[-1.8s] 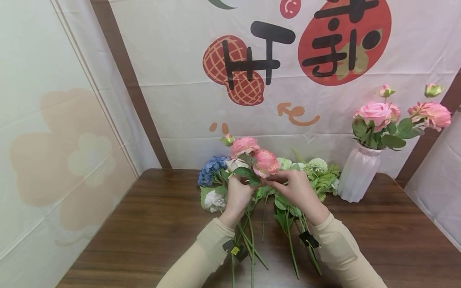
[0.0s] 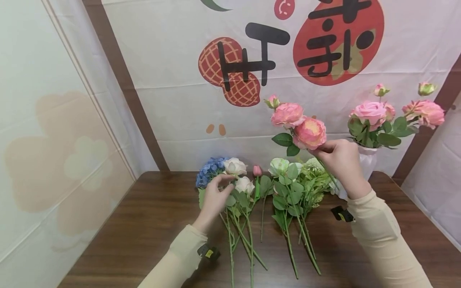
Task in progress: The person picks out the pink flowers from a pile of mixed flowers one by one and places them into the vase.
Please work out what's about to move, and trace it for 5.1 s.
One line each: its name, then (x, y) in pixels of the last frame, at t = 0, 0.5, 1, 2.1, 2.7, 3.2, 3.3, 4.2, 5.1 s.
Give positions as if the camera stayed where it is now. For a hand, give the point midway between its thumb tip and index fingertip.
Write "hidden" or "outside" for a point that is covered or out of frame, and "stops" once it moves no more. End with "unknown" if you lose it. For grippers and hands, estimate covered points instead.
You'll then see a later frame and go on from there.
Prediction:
pink peony stem with two blooms and a bud: (306, 134) (317, 129) (331, 123) (368, 104) (389, 96) (402, 96) (404, 99) (405, 107) (402, 111)
left hand: (224, 180) (206, 182) (193, 185) (185, 187) (184, 187) (183, 187) (183, 187) (180, 188) (179, 188)
right hand: (301, 149) (312, 142) (328, 135) (361, 118) (370, 107) (377, 106) (378, 108) (385, 114) (383, 120)

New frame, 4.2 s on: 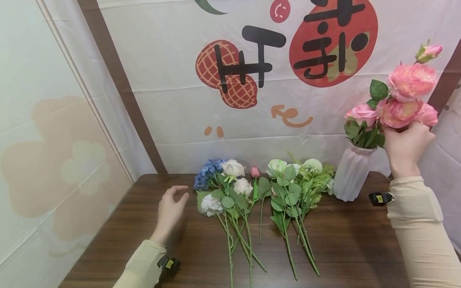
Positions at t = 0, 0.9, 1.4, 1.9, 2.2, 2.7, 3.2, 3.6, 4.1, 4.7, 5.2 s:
pink peony stem with two blooms and a bud: (400, 108) (397, 111) (395, 116) (392, 118) (391, 120) (388, 123) (387, 125) (387, 126) (394, 127) (398, 129) (398, 129)
left hand: (178, 190) (177, 190) (175, 192) (173, 194) (171, 195) (167, 195) (166, 195) (163, 195) (160, 197) stops
right hand: (380, 114) (379, 120) (377, 130) (374, 133) (373, 133) (371, 136) (369, 138) (370, 139) (372, 139) (386, 138) (398, 147)

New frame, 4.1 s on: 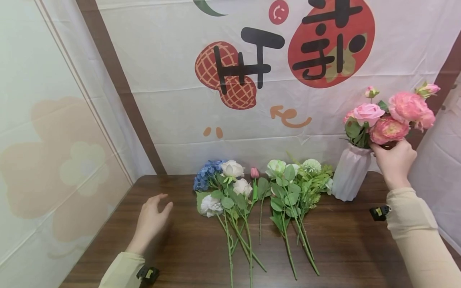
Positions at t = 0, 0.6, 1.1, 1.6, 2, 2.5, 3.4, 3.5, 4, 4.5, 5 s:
left hand: (160, 198) (159, 199) (159, 197) (169, 193) (181, 189) (195, 185) (233, 177) (237, 177) (245, 176) (249, 177) (246, 186)
right hand: (370, 139) (383, 138) (396, 147) (370, 151) (340, 152) (326, 155) (304, 162) (301, 162) (291, 164) (287, 162) (286, 163)

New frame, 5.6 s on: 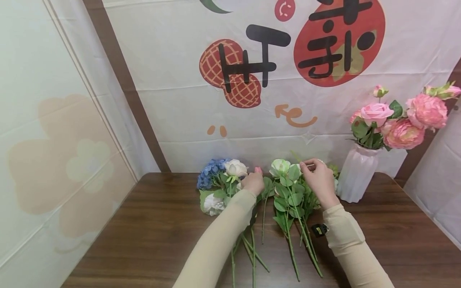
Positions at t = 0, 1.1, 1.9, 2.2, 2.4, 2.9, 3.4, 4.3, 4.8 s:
pink tulip: (259, 171) (257, 174) (257, 177) (259, 171) (261, 169) (255, 166) (248, 165) (257, 158) (265, 160)
left hand: (250, 180) (247, 182) (245, 180) (249, 171) (249, 166) (243, 163) (236, 161) (242, 152) (249, 153)
right hand: (291, 163) (292, 164) (290, 165) (289, 165) (289, 163) (290, 160) (290, 157) (277, 154) (270, 159)

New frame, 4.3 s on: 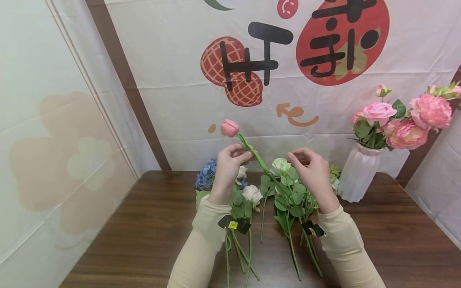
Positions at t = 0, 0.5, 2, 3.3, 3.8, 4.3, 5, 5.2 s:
pink tulip: (258, 158) (266, 159) (275, 161) (306, 151) (326, 138) (346, 133) (364, 112) (367, 108)
left hand: (243, 151) (250, 152) (262, 156) (228, 157) (212, 163) (204, 168) (189, 172) (184, 172)
right hand: (278, 154) (271, 158) (268, 166) (298, 154) (317, 141) (339, 134) (358, 112) (360, 107)

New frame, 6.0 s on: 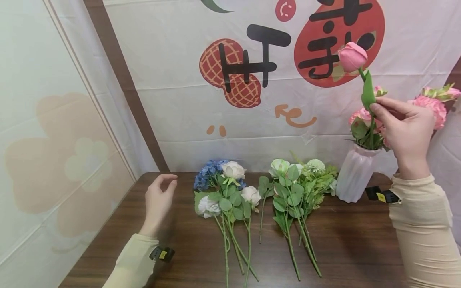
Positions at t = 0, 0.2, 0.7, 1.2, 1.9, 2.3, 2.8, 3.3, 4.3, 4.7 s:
pink tulip: (370, 103) (369, 105) (382, 98) (394, 90) (407, 96) (398, 95) (384, 108) (387, 110) (393, 111) (390, 104)
left hand: (167, 178) (166, 178) (161, 179) (160, 179) (161, 179) (161, 179) (161, 182) (165, 185) (161, 189) (160, 188)
right hand: (363, 101) (362, 104) (373, 102) (382, 93) (389, 95) (381, 99) (377, 111) (378, 112) (380, 108) (378, 106)

